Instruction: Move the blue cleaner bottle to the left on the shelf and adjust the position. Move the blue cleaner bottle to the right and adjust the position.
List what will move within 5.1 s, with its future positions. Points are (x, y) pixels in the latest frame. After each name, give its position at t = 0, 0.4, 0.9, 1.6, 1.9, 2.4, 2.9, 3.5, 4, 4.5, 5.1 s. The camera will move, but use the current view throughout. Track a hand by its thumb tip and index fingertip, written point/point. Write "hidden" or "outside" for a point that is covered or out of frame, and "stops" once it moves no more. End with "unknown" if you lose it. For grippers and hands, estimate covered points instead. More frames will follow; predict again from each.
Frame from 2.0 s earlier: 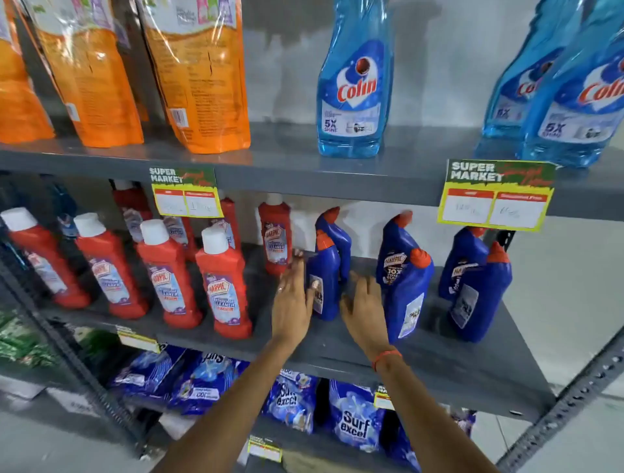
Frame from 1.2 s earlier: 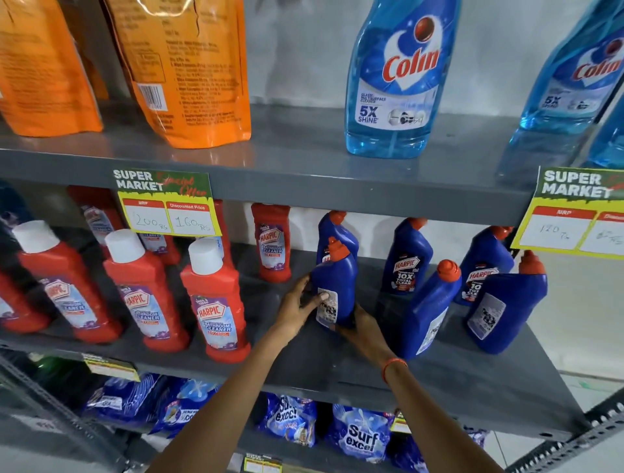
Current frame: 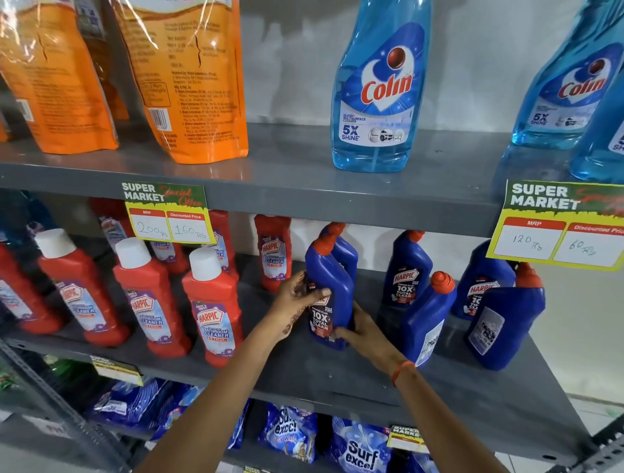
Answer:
blue Harpic cleaner bottle: (426, 320) (426, 320) (426, 320) (428, 320) (430, 318) (428, 300) (419, 309) (443, 309) stops
blue Harpic cleaner bottle: (504, 319) (504, 319) (504, 319) (504, 319) (504, 319) (504, 319) (504, 319) (504, 319) (511, 319) (519, 316) (510, 327)
left hand: (327, 294)/(323, 272) (324, 303)/(315, 279) (330, 302)/(309, 276) (444, 332)/(414, 301) (437, 318)/(423, 297) (446, 290)/(424, 279) (412, 307)/(406, 285) (469, 309)/(436, 254) (504, 317)/(502, 287) (546, 303)/(507, 292) (519, 318)/(507, 291)
right hand: (331, 335)/(329, 305) (322, 330)/(334, 292) (323, 331)/(331, 299) (420, 357)/(441, 333) (424, 362)/(428, 338) (413, 348)/(430, 329) (407, 343)/(417, 315) (461, 328)/(477, 308) (503, 350)/(514, 342) (482, 349)/(538, 328) (514, 345)/(516, 326)

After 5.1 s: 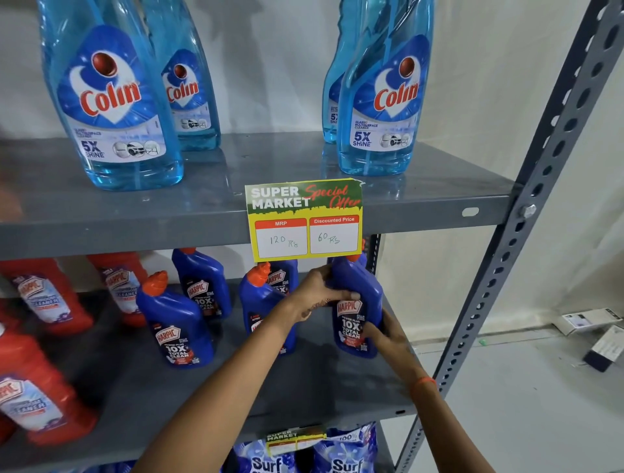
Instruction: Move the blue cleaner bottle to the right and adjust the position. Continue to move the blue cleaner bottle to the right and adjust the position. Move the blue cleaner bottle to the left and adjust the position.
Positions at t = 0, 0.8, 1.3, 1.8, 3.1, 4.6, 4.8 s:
blue Harpic cleaner bottle: (265, 307) (265, 307) (265, 307) (265, 307) (266, 314) (293, 354) (293, 354)
blue Harpic cleaner bottle: (356, 307) (355, 301) (377, 333) (380, 338) (378, 349) stops
left hand: (358, 298)/(351, 275) (351, 325)/(341, 309) (367, 364)/(356, 343) (370, 374)/(359, 351) (261, 338)/(253, 324) (177, 346)/(149, 318) (161, 351)/(132, 326)
right hand: (359, 323)/(361, 305) (373, 319)/(366, 298) (398, 356)/(387, 342) (404, 365)/(392, 353) (281, 350)/(289, 326) (204, 346)/(212, 315) (180, 352)/(189, 317)

